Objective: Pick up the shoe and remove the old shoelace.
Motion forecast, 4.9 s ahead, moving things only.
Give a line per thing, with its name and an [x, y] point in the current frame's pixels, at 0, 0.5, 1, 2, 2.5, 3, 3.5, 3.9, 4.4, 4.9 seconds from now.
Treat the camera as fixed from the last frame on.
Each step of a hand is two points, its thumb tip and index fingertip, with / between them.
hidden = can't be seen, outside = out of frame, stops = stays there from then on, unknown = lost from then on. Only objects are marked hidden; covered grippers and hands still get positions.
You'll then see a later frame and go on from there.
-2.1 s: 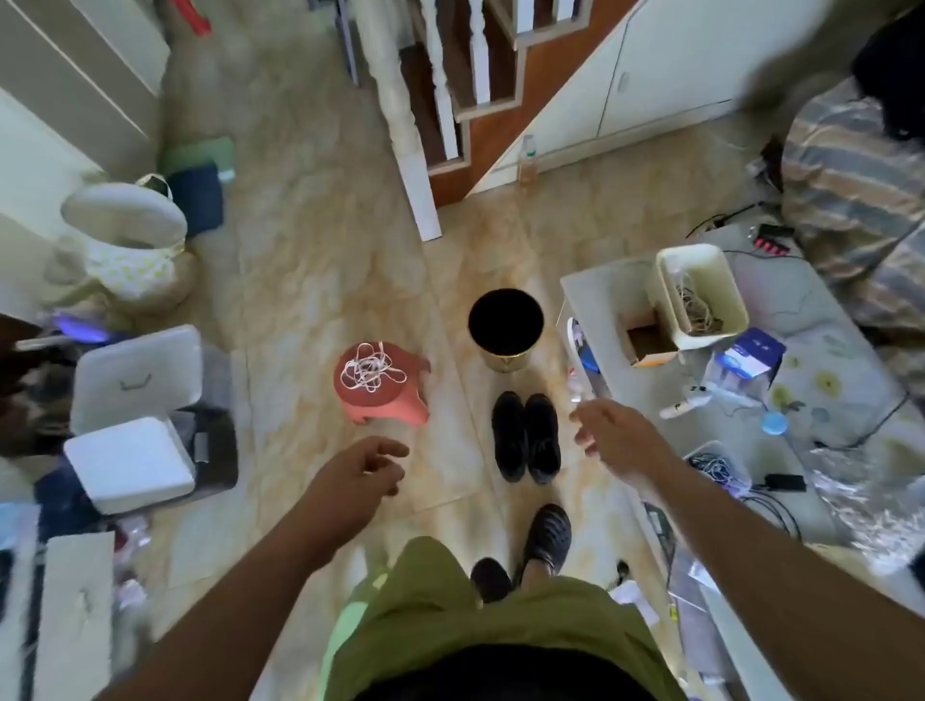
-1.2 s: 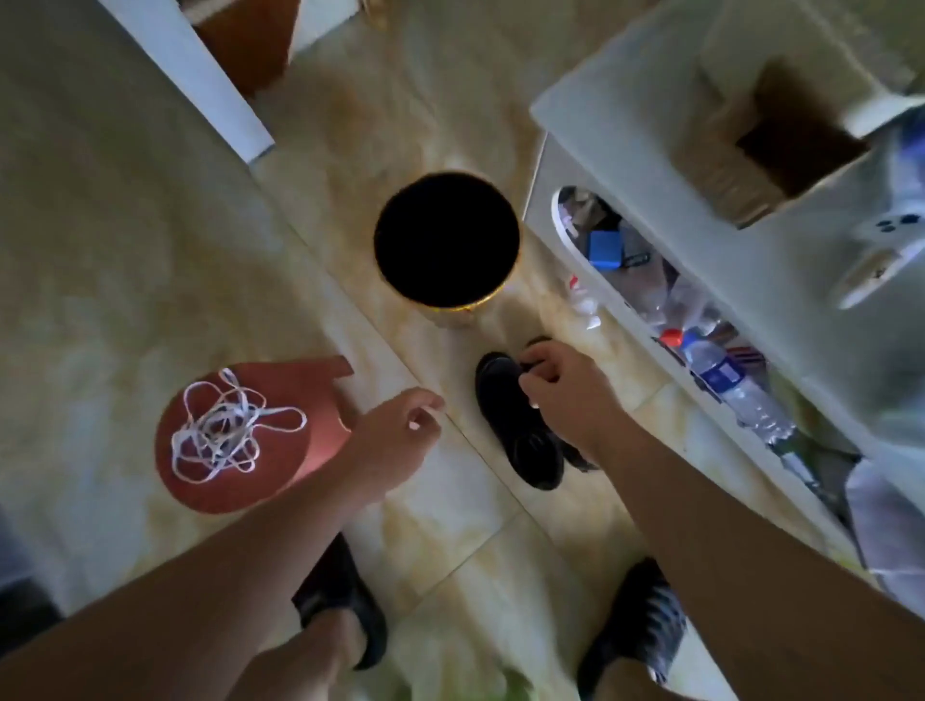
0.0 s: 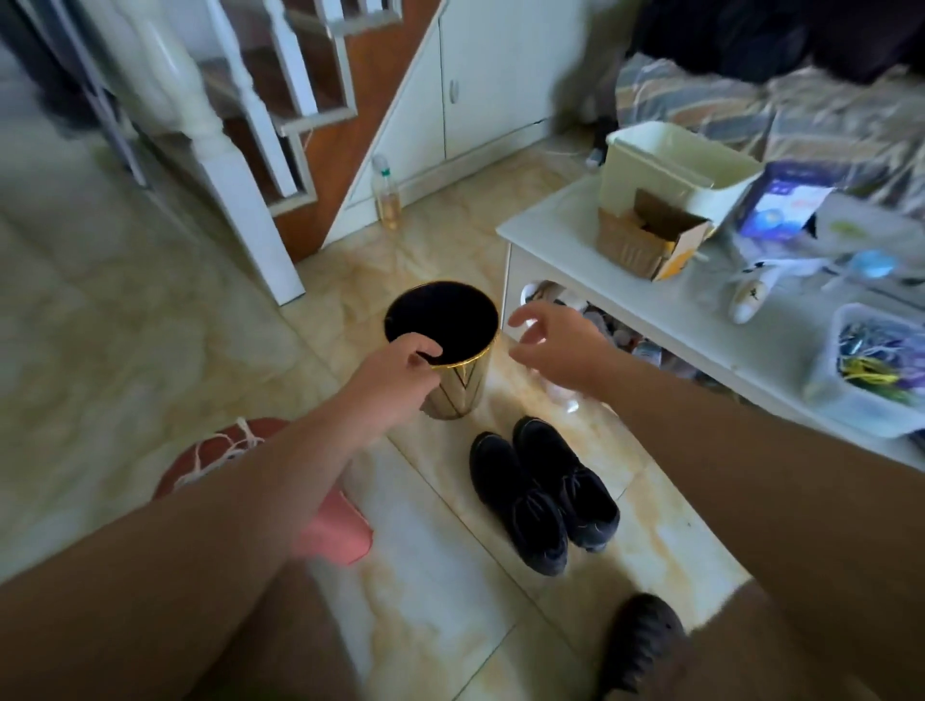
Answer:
black lace-up shoe: [516, 503] [516, 503] [511, 497] [505, 259] [594, 235] [663, 210] [541, 260] [564, 287] [585, 327] [576, 361]
black shoelace: [526, 506] [526, 506] [525, 503] [515, 241] [608, 216] [685, 224] [633, 260] [582, 268] [591, 309] [629, 243]
left hand: [432, 374]/[442, 349] [507, 478]/[510, 455] [556, 570]/[574, 545] [489, 295]/[474, 265] [577, 281]/[560, 205] [624, 247]/[639, 165] [519, 269]/[533, 208] [543, 278]/[545, 216] [564, 305]/[575, 272] [555, 333]/[565, 298]
right hand: [513, 347]/[509, 326] [576, 460]/[567, 443] [598, 524]/[588, 505] [543, 323]/[547, 305] [644, 264]/[646, 246] [730, 246]/[781, 184] [876, 237]/[831, 245] [680, 270]/[697, 228] [634, 293]/[631, 271] [686, 232]/[691, 238]

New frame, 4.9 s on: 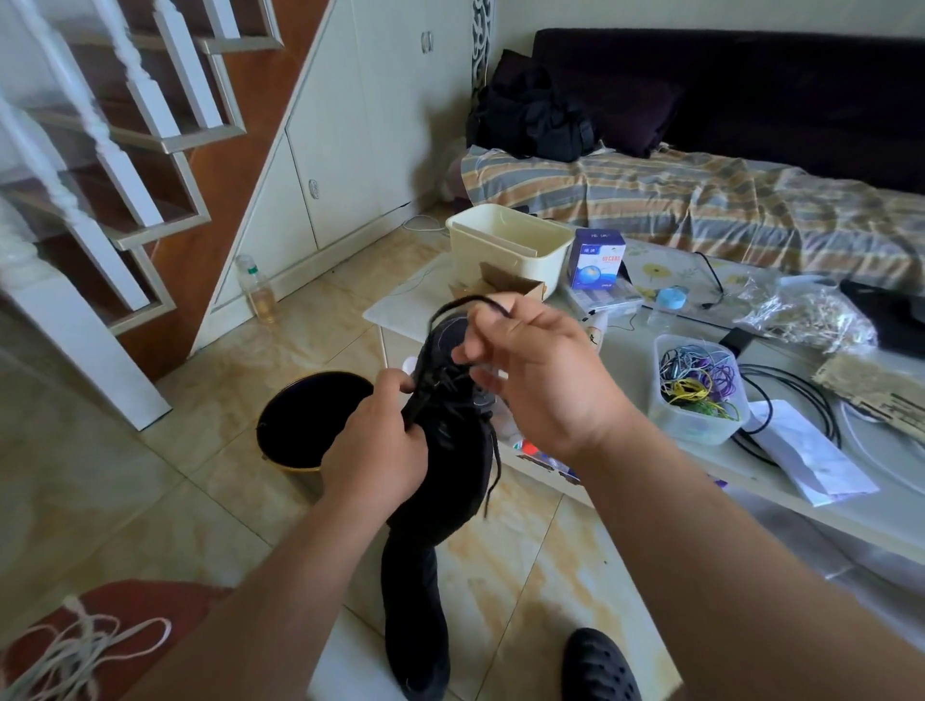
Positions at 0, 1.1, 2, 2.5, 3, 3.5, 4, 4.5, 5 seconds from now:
black lace-up shoe: [451, 434] [457, 403] [457, 430] [459, 478] [466, 440] [475, 418] [469, 407] [448, 452] [434, 445]
black shoelace: [451, 325] [439, 369] [423, 370] [455, 403] [467, 381] [430, 362] [461, 357] [446, 392] [463, 396]
left hand: [405, 420]/[408, 385] [346, 407]/[328, 415] [393, 362]/[396, 367] [456, 412]/[443, 427] [468, 381]/[454, 413] [366, 339]/[379, 367] [425, 365]/[393, 363] [439, 403]/[420, 409] [405, 398]/[399, 396]
right hand: [472, 321]/[472, 328] [514, 376]/[509, 375] [507, 389]/[514, 411] [470, 410]/[490, 428] [494, 386]/[508, 404] [533, 379]/[536, 400] [527, 379]/[530, 395] [459, 412]/[460, 403] [537, 409]/[516, 395]

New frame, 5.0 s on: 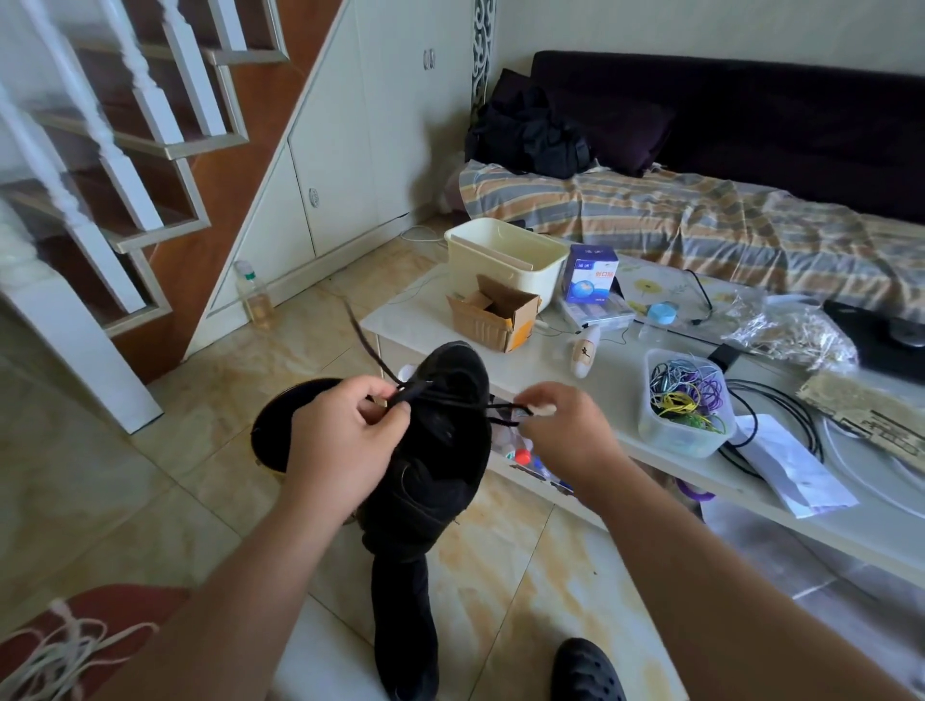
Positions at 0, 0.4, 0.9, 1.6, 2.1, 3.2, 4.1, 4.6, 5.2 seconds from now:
black lace-up shoe: [431, 451] [442, 477] [410, 424] [441, 531] [424, 447] [439, 478] [434, 454] [432, 461] [439, 447]
black shoelace: [460, 403] [445, 404] [471, 395] [525, 551] [491, 443] [430, 400] stops
left hand: [404, 404]/[398, 402] [432, 408]/[418, 420] [374, 377]/[366, 389] [439, 449]/[433, 438] [405, 390]/[397, 397] [425, 409]/[418, 419] [390, 438]/[420, 404] [417, 419]/[410, 412] [410, 376]/[388, 431]
right hand: [532, 417]/[512, 403] [457, 408]/[453, 416] [536, 401]/[539, 419] [454, 449]/[451, 464] [502, 368]/[498, 377] [455, 413]/[450, 424] [461, 406]/[484, 442] [464, 410]/[464, 438] [479, 391]/[475, 417]

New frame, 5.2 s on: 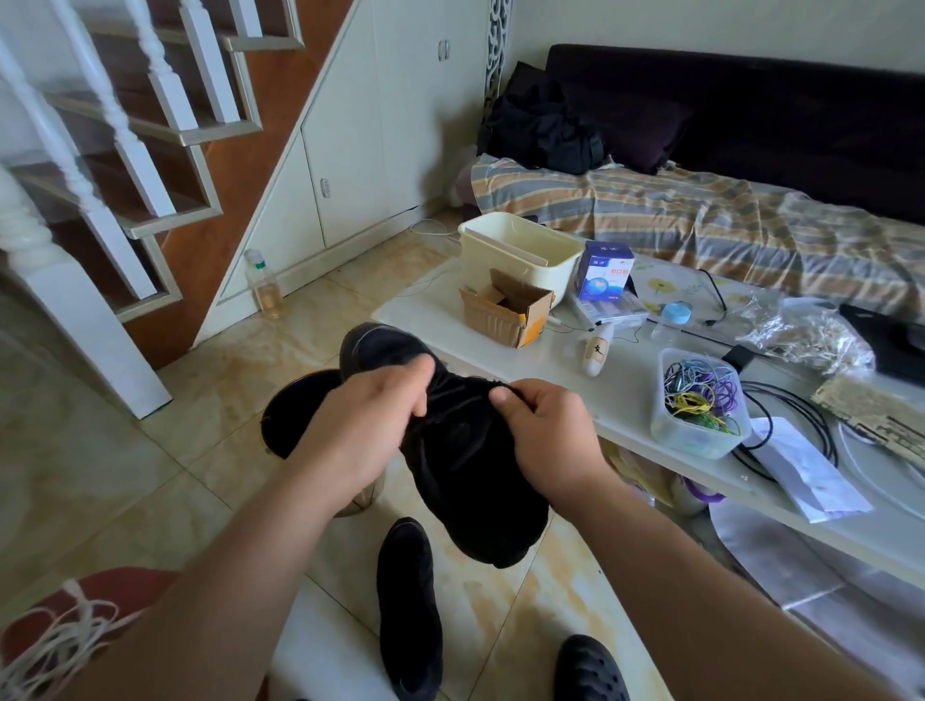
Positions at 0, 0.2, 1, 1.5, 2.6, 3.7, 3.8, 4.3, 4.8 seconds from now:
black lace-up shoe: [455, 441] [464, 443] [462, 434] [480, 434] [469, 417] [457, 453] [453, 449] [463, 465] [484, 426]
black shoelace: [445, 393] [447, 400] [437, 401] [434, 383] [456, 387] [459, 391] [459, 393] [472, 409] [446, 465]
left hand: [431, 368]/[407, 423] [453, 420]/[434, 432] [402, 363]/[395, 392] [410, 369]/[432, 385] [417, 390]/[424, 405] [449, 392]/[449, 397] [448, 398]/[451, 418] [467, 397]/[449, 431] [443, 396]/[439, 436]
right hand: [497, 386]/[492, 411] [503, 386]/[499, 408] [501, 389]/[502, 402] [533, 394]/[523, 397] [521, 377]/[520, 384] [478, 395]/[477, 400] [477, 402]/[477, 414] [482, 410]/[491, 433] [521, 387]/[529, 415]

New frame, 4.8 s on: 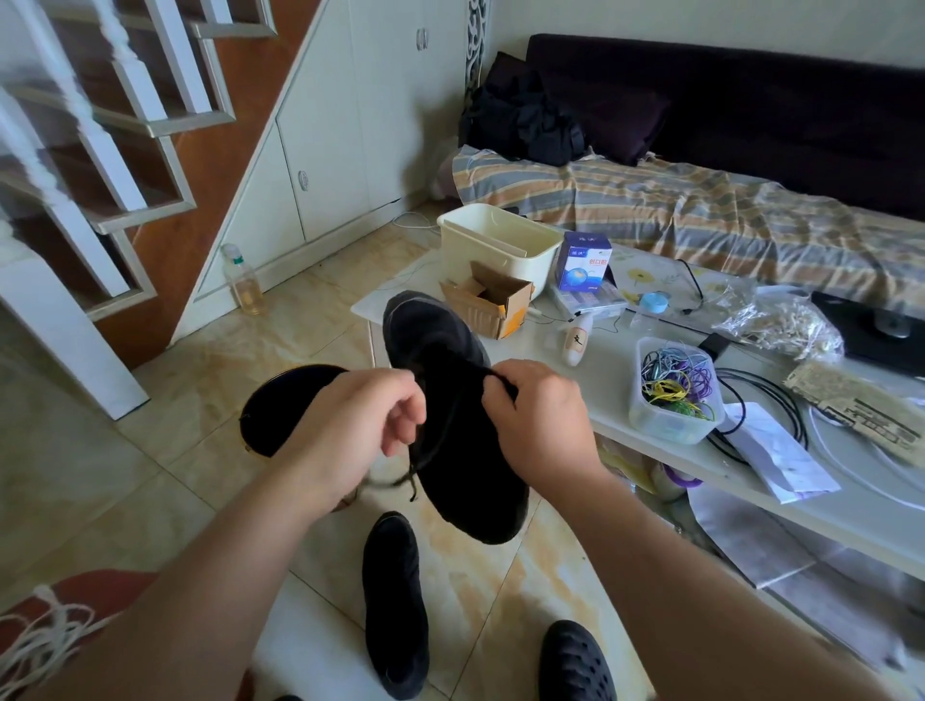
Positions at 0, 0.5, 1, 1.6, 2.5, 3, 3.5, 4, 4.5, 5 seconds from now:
black lace-up shoe: [460, 416] [454, 435] [438, 434] [457, 395] [410, 448] [436, 476] [428, 444] [427, 480] [422, 466] [424, 484]
black shoelace: [419, 455] [420, 515] [462, 373] [399, 464] [420, 377] [447, 392] [447, 379] [435, 400] [444, 376] [436, 405]
left hand: [415, 387]/[412, 428] [453, 425]/[444, 451] [444, 376]/[438, 405] [359, 394]/[361, 366] [402, 377]/[393, 376] [432, 393]/[419, 408] [394, 377]/[387, 388] [425, 398]/[415, 408] [415, 387]/[403, 401] [420, 401]/[409, 415]
right hand: [496, 377]/[505, 405] [492, 382]/[492, 404] [469, 383]/[465, 397] [518, 371]/[511, 398] [439, 393]/[437, 376] [470, 399]/[470, 407] [536, 375]/[530, 385] [453, 401]/[457, 413] [463, 402]/[454, 364] [453, 411]/[444, 412]

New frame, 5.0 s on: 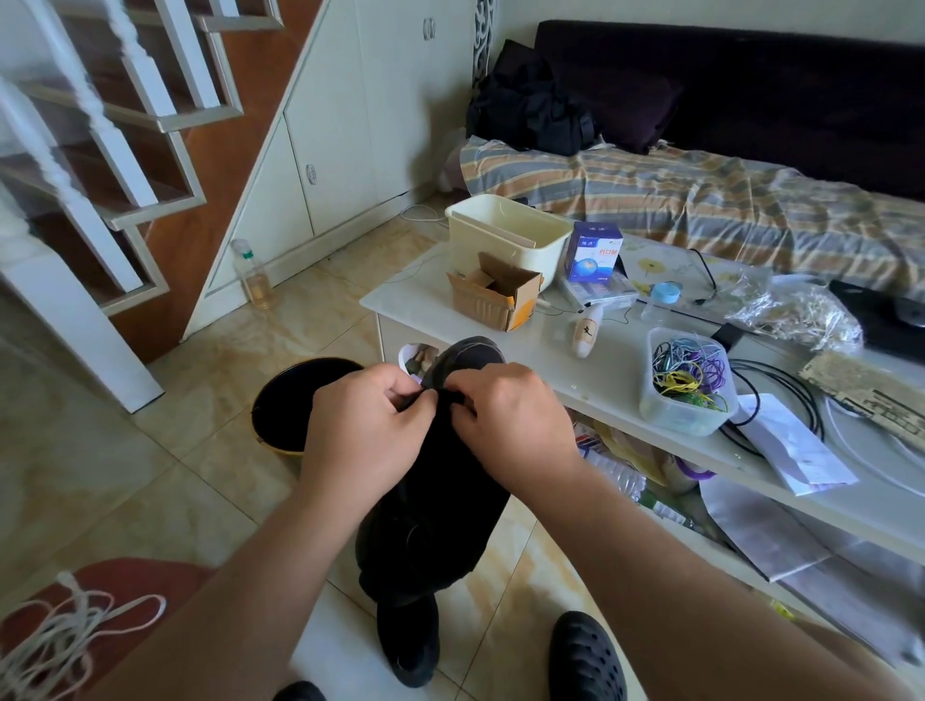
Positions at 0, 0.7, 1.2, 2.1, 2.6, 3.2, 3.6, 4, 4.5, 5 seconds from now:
black lace-up shoe: [434, 474] [405, 434] [446, 434] [440, 448] [450, 431] [438, 409] [456, 409] [458, 392] [463, 403] [464, 419]
black shoelace: [445, 396] [471, 384] [431, 376] [445, 377] [449, 373] [451, 369] [458, 352] [468, 350] [468, 344] [470, 361]
left hand: [429, 391]/[418, 406] [373, 361]/[367, 376] [395, 406]/[405, 377] [419, 383]/[433, 382] [438, 394]/[434, 406] [430, 364]/[447, 378] [457, 367]/[448, 397] [463, 365]/[471, 387] [461, 353]/[452, 383] [470, 377]/[450, 407]
right hand: [462, 401]/[453, 403] [544, 371]/[545, 359] [487, 385]/[485, 410] [462, 386]/[458, 407] [477, 379]/[469, 393] [472, 367]/[467, 372] [490, 359]/[484, 361] [502, 356]/[492, 355] [499, 361]/[489, 364] [497, 365]/[486, 375]

